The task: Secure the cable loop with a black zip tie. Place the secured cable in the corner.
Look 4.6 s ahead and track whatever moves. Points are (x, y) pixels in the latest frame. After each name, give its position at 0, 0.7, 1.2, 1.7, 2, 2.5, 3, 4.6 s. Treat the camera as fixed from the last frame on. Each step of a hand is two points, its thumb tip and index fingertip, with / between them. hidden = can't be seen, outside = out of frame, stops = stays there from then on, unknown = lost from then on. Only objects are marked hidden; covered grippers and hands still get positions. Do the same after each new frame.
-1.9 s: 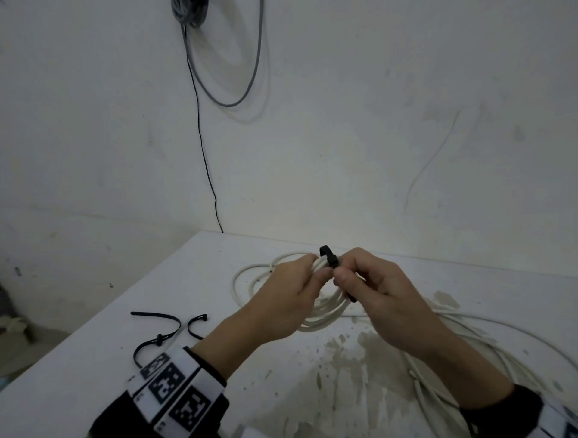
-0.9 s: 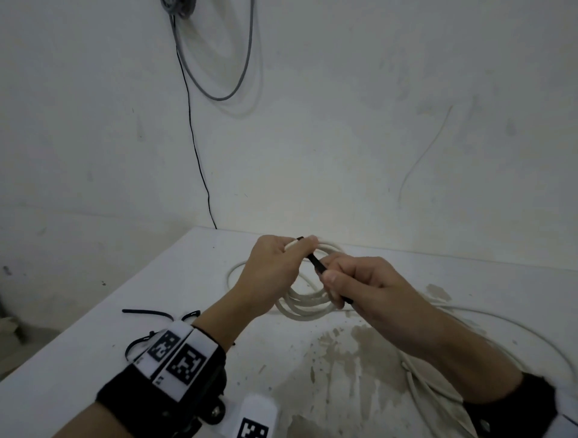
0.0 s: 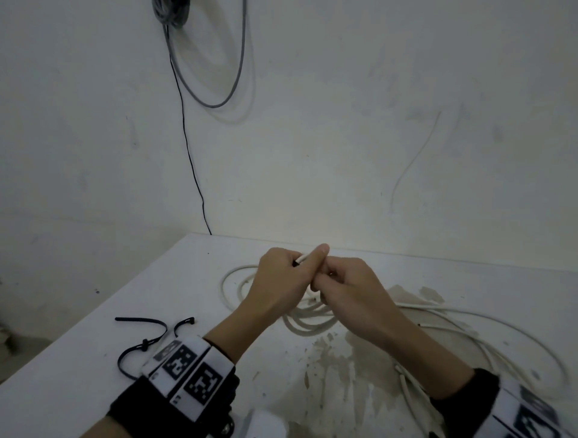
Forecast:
coiled white cable: (310, 314) (321, 283) (314, 272) (316, 295) (329, 301) (384, 265) hidden (561, 277)
black zip tie: (296, 263) (325, 263) (320, 270) (307, 289) (324, 293) (379, 257) hidden (554, 272)
left hand: (326, 245)/(306, 286) (319, 219)/(311, 254) (306, 245)/(296, 265) (293, 242)/(319, 281) (319, 251)/(315, 282) (348, 225)/(365, 246) unknown
right hand: (314, 270)/(320, 294) (329, 270)/(327, 279) (339, 275)/(319, 281) (345, 277)/(323, 291) (348, 274)/(338, 298) (406, 278)/(394, 282) unknown

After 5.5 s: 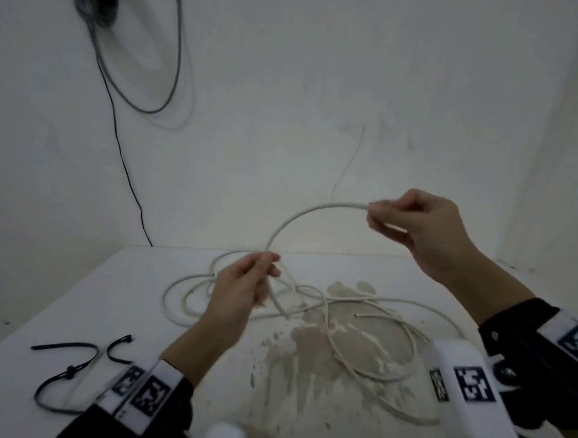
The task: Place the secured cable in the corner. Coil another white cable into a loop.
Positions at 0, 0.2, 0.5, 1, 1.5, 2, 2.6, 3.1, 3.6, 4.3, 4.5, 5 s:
white cable: (312, 209) (311, 207) (280, 215) (273, 175) (293, 252) (263, 276) (283, 279) (223, 215) (198, 195) (234, 278) (237, 251) (241, 262)
left hand: (270, 256)/(283, 261) (269, 214)/(282, 225) (234, 203)/(242, 211) (238, 211)/(225, 218) (277, 253)/(285, 225) (247, 205)/(262, 230) (263, 262)/(270, 275) (177, 172)/(162, 205) (136, 181)/(139, 188) (237, 229)/(229, 266) (207, 200)/(195, 233) (212, 232)/(220, 235)
right hand: (372, 211)/(391, 209) (336, 267)/(326, 263) (290, 261)/(290, 275) (285, 202)/(292, 207) (290, 230)/(278, 249) (267, 224)/(255, 238) (254, 239)/(258, 254) (297, 211)/(310, 231) (306, 225)/(313, 232) (261, 222)/(296, 223) (286, 205)/(289, 221) (263, 216)/(244, 217)

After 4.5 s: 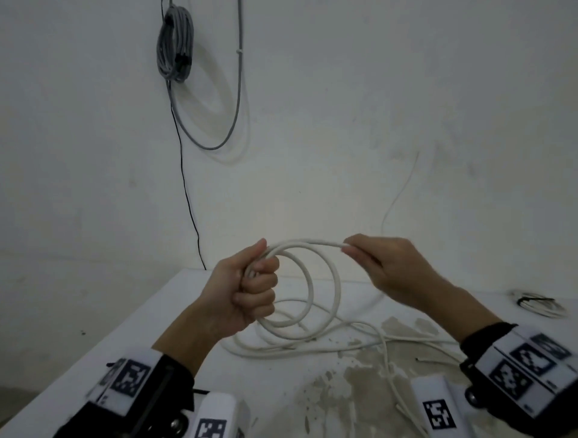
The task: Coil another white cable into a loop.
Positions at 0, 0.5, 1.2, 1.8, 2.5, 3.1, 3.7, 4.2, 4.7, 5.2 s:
white cable: (298, 287) (303, 299) (323, 309) (257, 248) (301, 251) (315, 316) (299, 370) (267, 369) (153, 406) (130, 405)
black zip tie: (201, 392) (201, 392) (201, 392) (201, 392) (201, 392) (201, 392) (201, 392) (201, 392) (201, 392) (155, 376)
left hand: (272, 238)/(259, 269) (274, 267)/(283, 272) (294, 259)/(276, 290) (220, 211)/(235, 238) (257, 228)/(286, 261) (290, 251)/(286, 293) (289, 259)/(283, 321) (257, 284)/(267, 328) (154, 342)/(145, 376) (124, 352)/(126, 379)
right hand: (348, 241)/(347, 255) (322, 251)/(304, 252) (327, 255)/(322, 282) (309, 319)/(299, 286) (282, 292)/(288, 317) (336, 242)/(315, 288) (288, 311)/(283, 273) (259, 309)/(250, 305) (179, 329)/(167, 337) (208, 364)/(205, 366)

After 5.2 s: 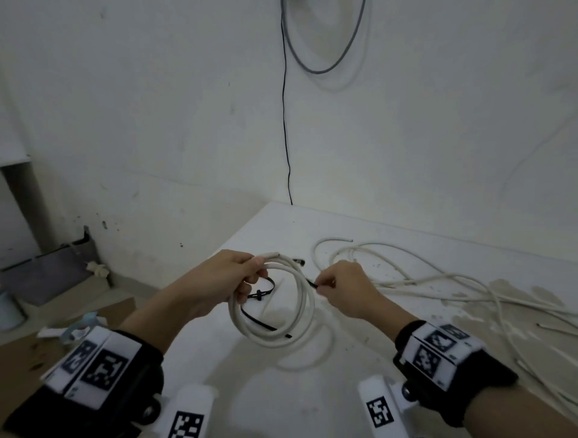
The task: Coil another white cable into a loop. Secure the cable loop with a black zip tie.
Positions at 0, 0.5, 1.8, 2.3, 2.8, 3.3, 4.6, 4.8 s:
white cable: (273, 301) (333, 279) (415, 292) (415, 299) (420, 304) (423, 301) (426, 299) (428, 297)
black zip tie: (308, 280) (356, 246) (420, 234) (392, 234) (396, 232) (401, 233) (422, 253) (424, 251)
left hand: (265, 257)/(268, 279) (341, 241)/(331, 265) (410, 247)/(422, 251) (404, 238)/(412, 247) (419, 236)/(430, 242) (434, 239)/(434, 257) (439, 248)/(451, 254) (446, 246)/(452, 252)
right hand: (320, 284)/(315, 286) (417, 259)/(408, 258) (441, 219)/(444, 201) (421, 231)/(416, 237) (427, 228)/(416, 229) (435, 232)/(426, 235) (456, 264)/(433, 228) (452, 253)/(436, 225)

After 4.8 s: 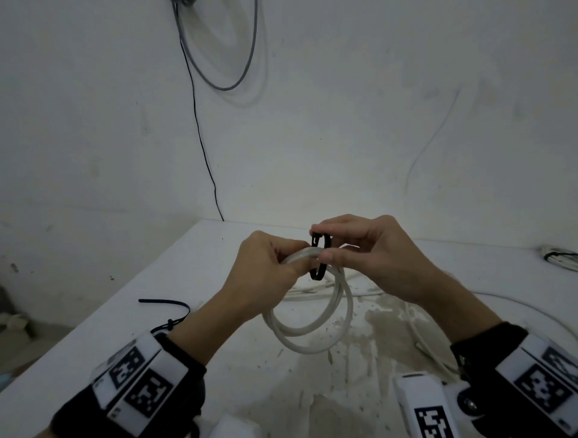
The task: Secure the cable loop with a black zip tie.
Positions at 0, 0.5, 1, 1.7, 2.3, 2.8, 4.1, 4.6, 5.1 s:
white cable: (308, 303) (305, 284) (312, 279) (332, 296) (329, 297) (321, 275) (330, 268) (335, 280) (341, 281)
black zip tie: (320, 256) (317, 250) (327, 248) (341, 247) (328, 247) (336, 278) (310, 228) (309, 239) (304, 224)
left hand: (321, 250)/(326, 255) (310, 242)/(314, 251) (314, 243)/(326, 222) (331, 252)/(345, 237) (319, 249)/(335, 247) (334, 265)/(343, 259) (285, 228)/(328, 240) (299, 229)/(323, 263) (314, 228)/(330, 257)
right hand: (321, 257)/(310, 232) (319, 245)/(318, 232) (326, 235)/(327, 227) (354, 213)/(367, 273) (348, 223)/(348, 270) (339, 247)/(336, 252) (351, 224)/(359, 253) (353, 234)/(357, 260) (365, 227)/(340, 213)

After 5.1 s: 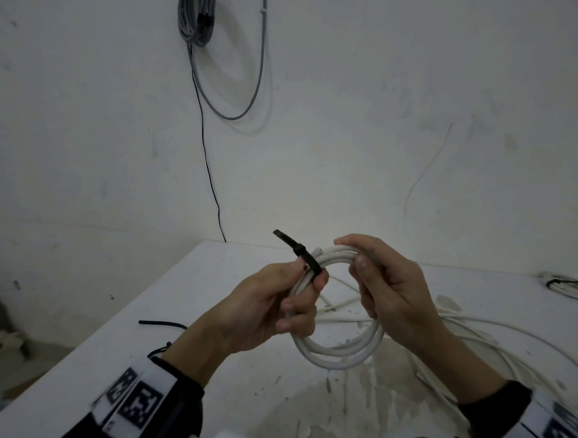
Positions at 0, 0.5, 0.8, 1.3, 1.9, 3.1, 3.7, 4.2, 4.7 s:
white cable: (337, 308) (335, 314) (343, 308) (349, 324) (339, 314) (307, 282) (323, 297) (331, 304) (337, 301)
black zip tie: (302, 252) (305, 259) (311, 252) (337, 262) (337, 244) (268, 251) (310, 263) (320, 262) (316, 260)
left hand: (311, 256)/(326, 284) (304, 272)/(306, 293) (328, 241)/(313, 290) (358, 285)/(335, 318) (334, 241)/(338, 283) (261, 239)/(284, 265) (304, 242)/(324, 281) (321, 263)/(343, 283) (315, 250)/(326, 272)
right hand: (360, 255)/(336, 241) (345, 268)/(346, 271) (348, 265)/(342, 266) (324, 246)/(320, 262) (321, 227)/(315, 237) (375, 253)/(364, 239) (332, 254)/(330, 250) (342, 253)/(337, 259) (355, 239)/(343, 226)

